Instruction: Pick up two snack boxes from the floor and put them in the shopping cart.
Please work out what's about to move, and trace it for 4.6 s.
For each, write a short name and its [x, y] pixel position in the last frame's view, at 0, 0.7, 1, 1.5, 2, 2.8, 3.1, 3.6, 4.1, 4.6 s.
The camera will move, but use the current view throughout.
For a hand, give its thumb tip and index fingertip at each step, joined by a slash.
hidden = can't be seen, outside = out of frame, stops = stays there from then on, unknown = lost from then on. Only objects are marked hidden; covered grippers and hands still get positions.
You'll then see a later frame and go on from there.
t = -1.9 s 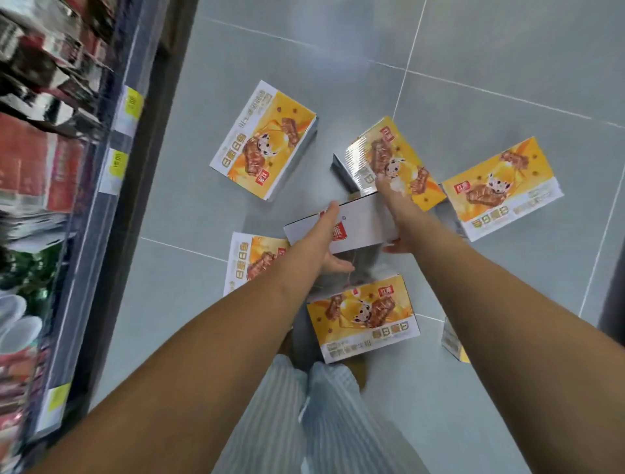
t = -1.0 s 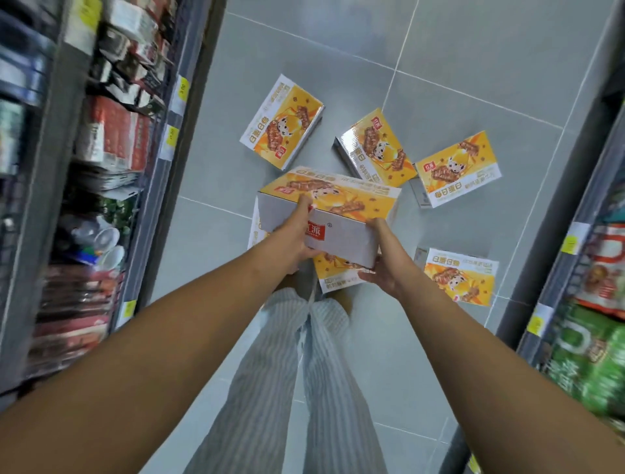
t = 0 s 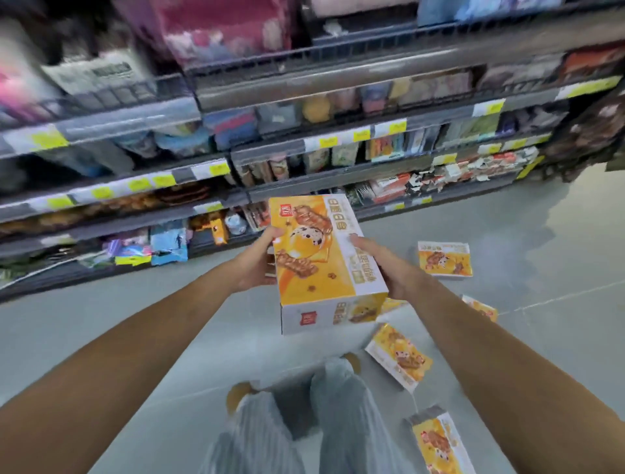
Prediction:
yellow and white snack box: [325, 259] outside outside outside outside outside outside outside outside outside
left hand: [289, 231]/[295, 246] outside outside outside outside outside outside outside outside outside
right hand: [352, 243]/[343, 256] outside outside outside outside outside outside outside outside outside

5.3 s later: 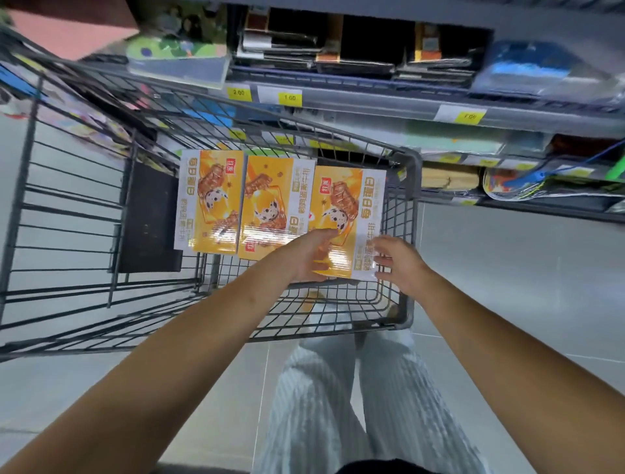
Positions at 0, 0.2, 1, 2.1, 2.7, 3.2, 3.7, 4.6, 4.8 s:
left hand: [340, 235]/[338, 248] [372, 229]/[361, 234] outside outside outside outside outside outside outside
right hand: [369, 239]/[368, 239] [401, 235]/[393, 235] outside outside outside outside outside outside outside

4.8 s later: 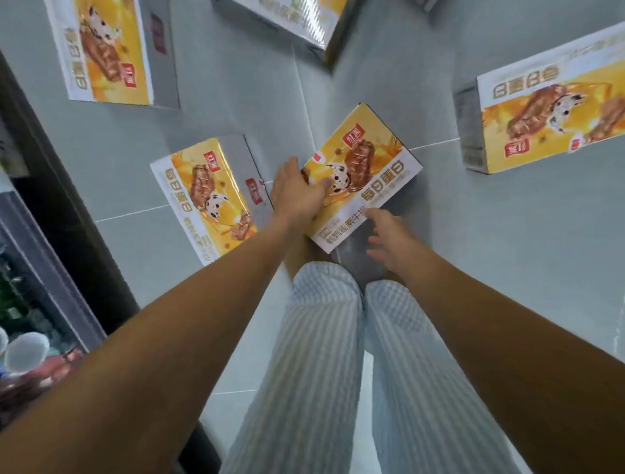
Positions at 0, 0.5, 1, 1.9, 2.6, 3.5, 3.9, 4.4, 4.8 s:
yellow and white snack box: [357, 176] [358, 179] [350, 182] [243, 292] outside outside outside outside outside
left hand: [332, 174]/[298, 160] [334, 175]/[318, 172] [324, 198]/[306, 183] unknown
right hand: [361, 210]/[372, 218] [358, 205]/[362, 203] [374, 209]/[388, 190] unknown

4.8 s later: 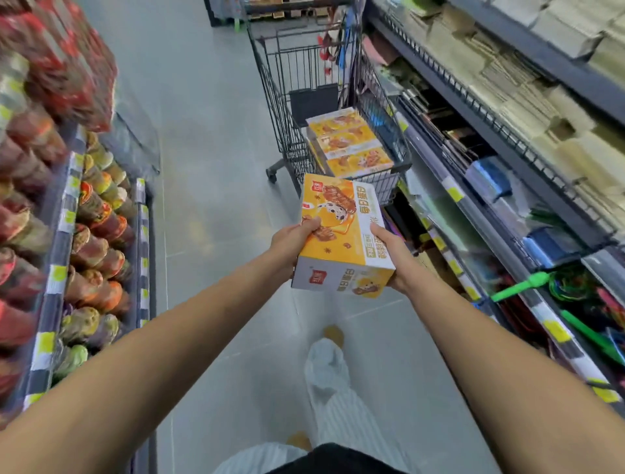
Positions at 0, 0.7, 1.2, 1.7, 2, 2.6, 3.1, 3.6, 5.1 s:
yellow and white snack box: [342, 235] [340, 133] [337, 131] [345, 133] [344, 137] [341, 125] [337, 122] [337, 122] hidden
left hand: [321, 220]/[320, 233] [326, 76]/[325, 87] [324, 59]/[323, 65] [321, 82]/[314, 94] [323, 93]/[321, 97] [324, 87]/[323, 95] [380, 96]/[378, 111] [483, 198]/[475, 214] unknown
right hand: [367, 228]/[355, 240] [356, 91]/[352, 111] [350, 89]/[353, 118] [342, 98]/[341, 114] [338, 112]/[338, 118] [347, 96]/[343, 102] [401, 115]/[397, 117] [491, 238]/[484, 232] unknown

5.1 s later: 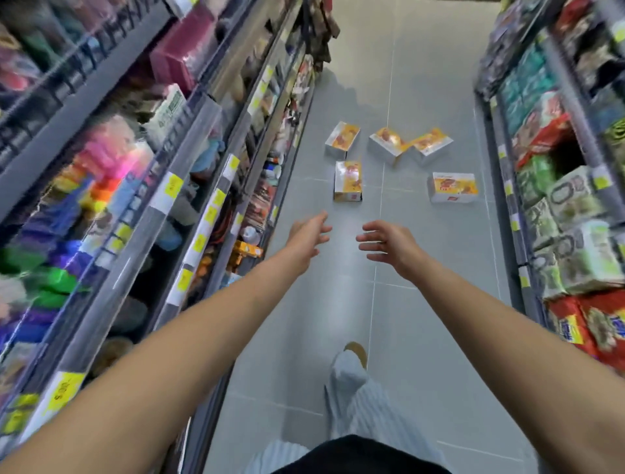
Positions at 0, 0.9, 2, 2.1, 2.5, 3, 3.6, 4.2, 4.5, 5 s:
yellow and white snack box: [348, 181] [348, 181] [348, 181] [348, 181] [349, 180] [349, 196] [349, 187] [349, 143] [350, 123] [328, 124]
left hand: [326, 212]/[331, 217] [361, 74]/[359, 86] [360, 106]/[353, 114] [357, 118]/[350, 125] [349, 151]/[344, 157] [344, 172]/[341, 176] [343, 161]/[340, 165] [344, 116]/[339, 120] [347, 89]/[339, 98] [331, 95]/[322, 106]
right hand: [368, 228]/[363, 231] [394, 91]/[390, 91] [374, 117]/[377, 125] [369, 127]/[373, 135] [357, 159]/[364, 164] [350, 169]/[355, 181] [351, 158]/[359, 172] [352, 109]/[357, 124] [355, 83]/[358, 105] [337, 78]/[337, 96]

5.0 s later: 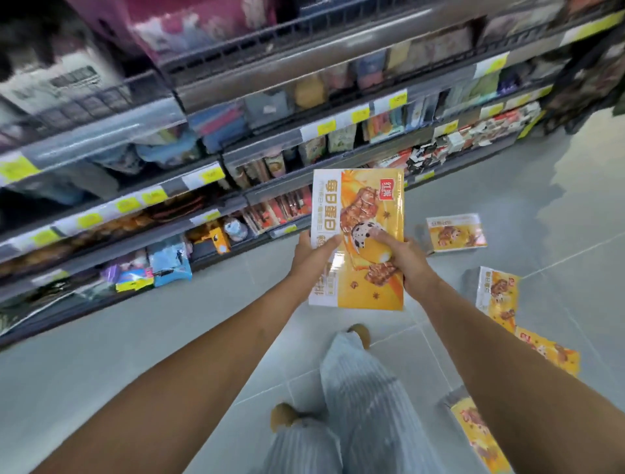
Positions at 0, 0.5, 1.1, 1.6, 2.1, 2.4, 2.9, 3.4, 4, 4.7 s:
yellow and white snack box: [357, 238] [111, 341] outside outside outside outside outside outside outside outside
left hand: [339, 234]/[325, 230] [66, 355]/[65, 352] outside outside outside outside outside outside outside outside
right hand: [364, 227]/[374, 235] [90, 342]/[172, 289] outside outside outside outside outside outside outside outside

